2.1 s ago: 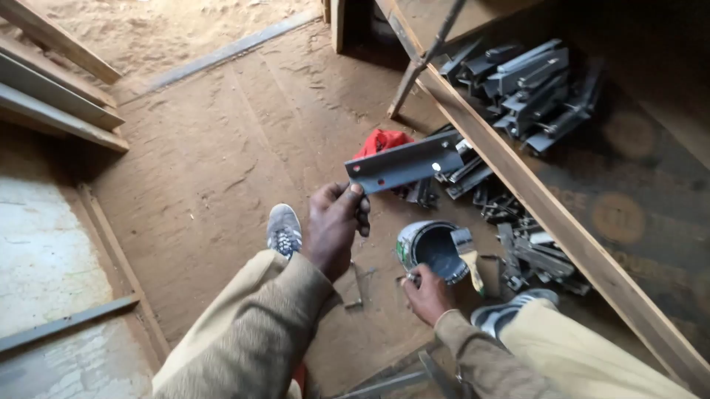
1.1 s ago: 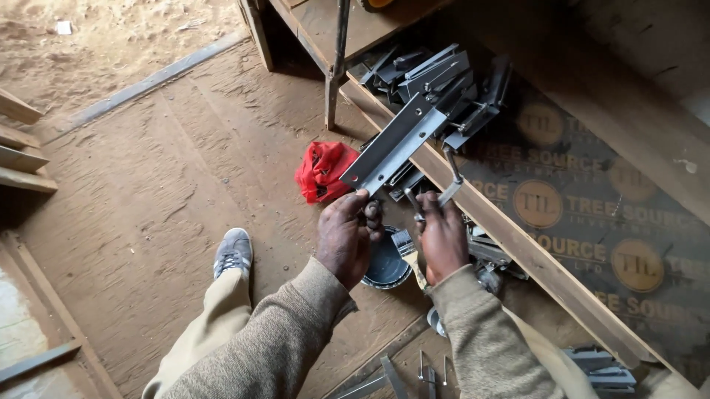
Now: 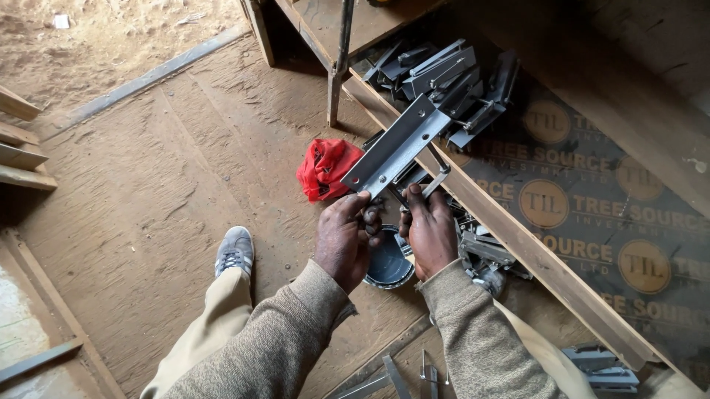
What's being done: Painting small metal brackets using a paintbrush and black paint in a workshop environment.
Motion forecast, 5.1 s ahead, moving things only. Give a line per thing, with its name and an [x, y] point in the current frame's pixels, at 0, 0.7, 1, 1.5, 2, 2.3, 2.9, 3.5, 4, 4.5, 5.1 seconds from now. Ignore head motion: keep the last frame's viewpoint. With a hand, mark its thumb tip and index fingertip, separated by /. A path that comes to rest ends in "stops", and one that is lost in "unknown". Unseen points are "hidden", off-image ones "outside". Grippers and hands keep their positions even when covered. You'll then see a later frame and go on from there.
grey metal angle bracket: [396, 146] [400, 155] [397, 156] [403, 166] [397, 169] [386, 168] [360, 162] [284, 182] [299, 196] [367, 247] [364, 235]
metal strip with two bolts: [435, 184] [425, 178] [412, 175] [405, 168] [401, 167] [388, 160] [378, 152] [305, 179] [325, 201] [379, 256] [376, 244]
metal strip with two bolts: [296, 286] [296, 286] [296, 286] [296, 286] [296, 286] [296, 286] hidden hidden [345, 239] [396, 197] [383, 196]
left hand: [370, 192]/[365, 200] [370, 194]/[365, 202] [371, 197]/[368, 203] [380, 204]/[378, 211] [379, 202]/[381, 210] [369, 197]/[370, 197] [329, 183]/[336, 185] [255, 204]/[265, 216] [262, 203]/[268, 211] [332, 221]/[337, 225] [336, 213]/[342, 218]
right hand: [415, 185]/[405, 197] [415, 185]/[398, 185] [418, 193]/[412, 182] [410, 177]/[411, 185] [421, 183]/[416, 184] [416, 188]/[413, 183] [394, 210]/[387, 207] [315, 310]/[324, 293] [354, 241]/[356, 238] [406, 205]/[412, 199] [397, 212]/[401, 206]

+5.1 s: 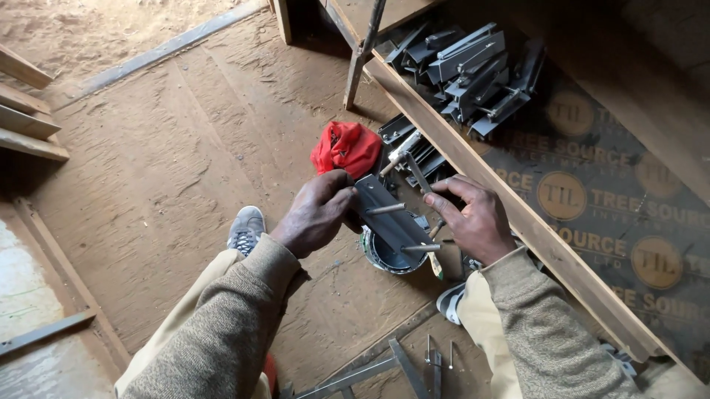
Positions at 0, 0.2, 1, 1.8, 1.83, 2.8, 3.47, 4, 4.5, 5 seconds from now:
grey metal angle bracket: [390, 219] [392, 220] [397, 221] [397, 217] [396, 217] [393, 212] [402, 214] [403, 225] [404, 252] [409, 264]
metal strip with two bolts: [403, 228] [404, 229] [408, 230] [409, 228] [408, 228] [404, 221] [410, 214] [407, 223] [429, 254] [437, 256]
metal strip with two bolts: [419, 180] [420, 182] [421, 182] [412, 186] [411, 185] [364, 193] [369, 195] [366, 207] [442, 261] [447, 258]
left hand: [364, 196]/[368, 201] [367, 196]/[370, 203] [369, 196]/[373, 205] [369, 195]/[371, 205] [369, 195]/[371, 206] [363, 190]/[365, 200] [365, 190]/[366, 203] [361, 207]/[359, 217] [389, 232]/[379, 226] [390, 254]/[384, 260]
right hand: [424, 197]/[428, 192] [426, 198]/[429, 193] [426, 196]/[429, 193] [418, 203]/[419, 199] [418, 203]/[419, 199] [422, 246]/[412, 207] [433, 205]/[423, 213] [427, 215]/[416, 227] [420, 233]/[414, 240] [423, 236]/[419, 247]

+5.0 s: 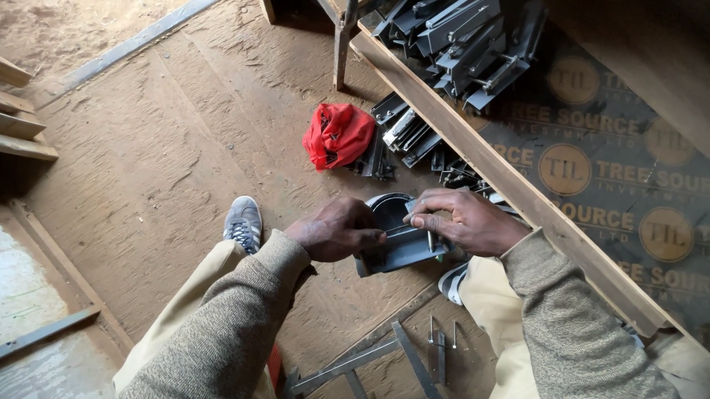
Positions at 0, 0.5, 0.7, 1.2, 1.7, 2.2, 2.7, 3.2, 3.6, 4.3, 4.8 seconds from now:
grey metal angle bracket: [402, 248] [405, 235] [410, 236] [420, 247] [421, 248] [421, 259] [409, 258] [387, 230] [398, 217] [388, 220] [368, 224]
metal strip with two bolts: [430, 238] [406, 231] [410, 234] [438, 239] [434, 238] hidden hidden hidden hidden hidden hidden
paintbrush with green-tipped handle: [412, 206] [412, 206] [412, 206] [412, 206] [412, 206] [412, 206] [412, 206] [412, 206] [412, 206] [421, 223] [425, 229]
left hand: [382, 239]/[376, 245] [371, 238]/[381, 201] [353, 264]/[385, 221] [373, 270]/[390, 243] [374, 273]/[387, 255] [393, 292]/[393, 274] [403, 284]/[393, 268] [385, 235]/[379, 235] [401, 224]/[394, 223] [388, 218]/[377, 225] [369, 207]/[360, 217]
right hand: [415, 219]/[412, 230] [417, 209]/[419, 223] [419, 209]/[421, 221] [420, 218]/[424, 231] [414, 217]/[412, 223] [401, 226]/[404, 231] [382, 219]/[372, 210] [422, 241]/[419, 226] [421, 236]/[416, 227] [406, 222]/[401, 221] [417, 252]/[440, 241]

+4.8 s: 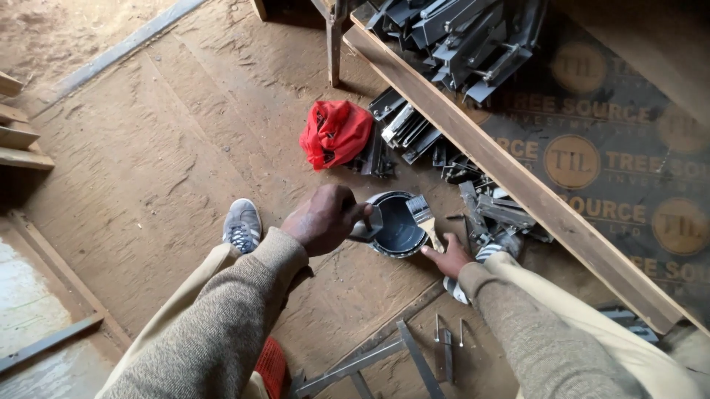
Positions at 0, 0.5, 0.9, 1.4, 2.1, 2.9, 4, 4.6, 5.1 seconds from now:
grey metal angle bracket: [366, 224] [350, 193] [359, 200] [364, 199] [379, 211] [383, 212] [382, 195] stops
paintbrush with green-tipped handle: [427, 224] [424, 230] [407, 227] [405, 232] [457, 220] [438, 232] [412, 230] [413, 218] [412, 219]
left hand: [366, 206]/[357, 216] [358, 203]/[350, 206] [361, 204]/[349, 201] [364, 196]/[348, 194] [376, 204]/[366, 205] [383, 203]/[374, 203] [388, 201]/[373, 177] stops
right hand: [420, 247]/[443, 235] [428, 244]/[434, 244] [407, 232]/[411, 227] [404, 236]/[407, 230] [492, 220]/[479, 223] [456, 236]/[453, 236] [416, 230]/[414, 233] [416, 220]/[418, 223] [417, 219]/[417, 226]

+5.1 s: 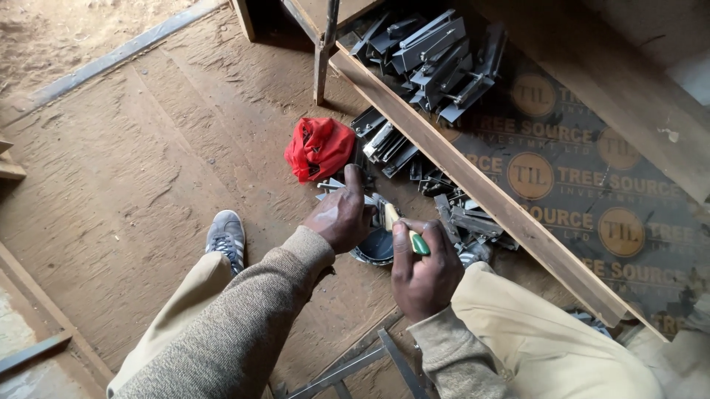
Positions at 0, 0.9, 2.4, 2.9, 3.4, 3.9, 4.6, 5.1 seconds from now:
grey metal angle bracket: [369, 204] [378, 203] [391, 195] [391, 202] [390, 198] [396, 190] [392, 194] [393, 188]
paintbrush with green-tipped handle: [397, 223] [462, 214] [438, 236] [460, 221] [453, 225] [434, 250] [438, 238] [427, 249]
left hand: [378, 211]/[361, 184] [364, 196]/[376, 197] [377, 199]/[386, 198] [376, 202]/[386, 198] [374, 197]/[386, 194] [372, 193]/[383, 192] [363, 190]/[376, 187] [361, 192]/[374, 188]
right hand: [402, 222]/[401, 229] [508, 214]/[495, 220] [457, 246]/[448, 245] [491, 230]/[483, 248] [466, 238]/[466, 252] [442, 270]/[452, 276] [447, 260]/[455, 262] [434, 283]/[445, 281]

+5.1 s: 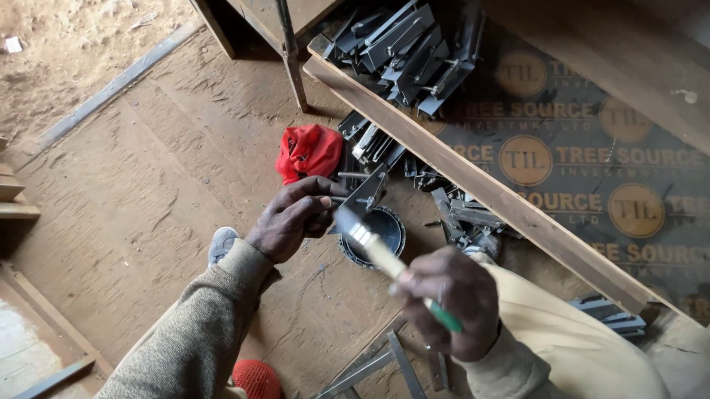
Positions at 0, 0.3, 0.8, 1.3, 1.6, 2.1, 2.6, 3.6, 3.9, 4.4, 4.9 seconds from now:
paintbrush with green-tipped handle: [387, 259] [394, 259] [444, 219] [426, 222] [408, 240] [440, 224] [411, 235] [428, 224] [427, 214] [400, 234] [402, 243]
left hand: [330, 201]/[344, 196] [335, 203]/[347, 198] [331, 198]/[346, 188] [324, 196]/[342, 185] [324, 196]/[341, 187] [332, 202]/[345, 194] [344, 209]/[355, 204] [334, 201]/[349, 190] [336, 197]/[348, 192] [347, 195]/[353, 193] [357, 196]/[348, 198]
right hand: [396, 295]/[407, 292] [403, 290]/[415, 289] [473, 217]/[473, 236] [459, 220]/[463, 245] [439, 236]/[445, 249] [478, 222]/[485, 245] [436, 233]/[439, 250] [456, 217]/[456, 237] [461, 220]/[458, 227] [417, 253]/[429, 257] [418, 253]/[431, 269]

